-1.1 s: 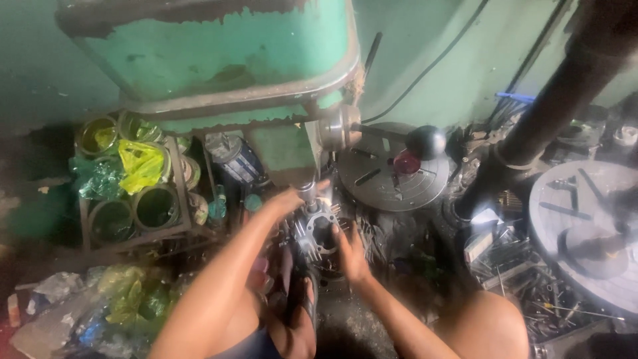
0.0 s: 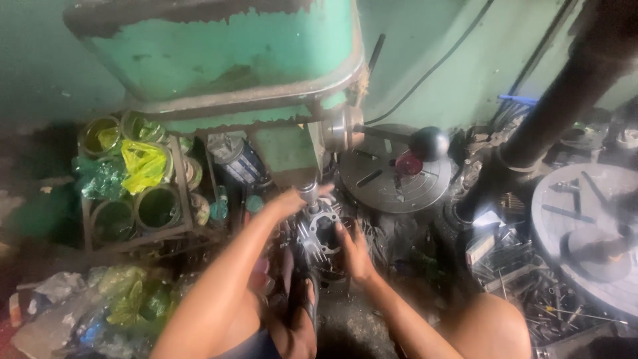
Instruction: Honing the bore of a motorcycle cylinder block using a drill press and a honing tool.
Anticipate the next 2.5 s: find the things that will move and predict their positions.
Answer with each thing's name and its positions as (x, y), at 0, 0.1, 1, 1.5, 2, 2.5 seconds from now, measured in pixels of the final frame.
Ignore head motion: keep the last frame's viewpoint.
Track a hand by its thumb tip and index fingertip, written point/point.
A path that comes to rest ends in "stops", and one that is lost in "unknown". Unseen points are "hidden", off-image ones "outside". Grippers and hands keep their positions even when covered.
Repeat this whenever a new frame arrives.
left hand: (333, 191)/(335, 188) (332, 192)/(332, 187) (335, 202)/(339, 189) (336, 195)/(335, 191) (335, 199)/(337, 193) (292, 164)/(292, 164)

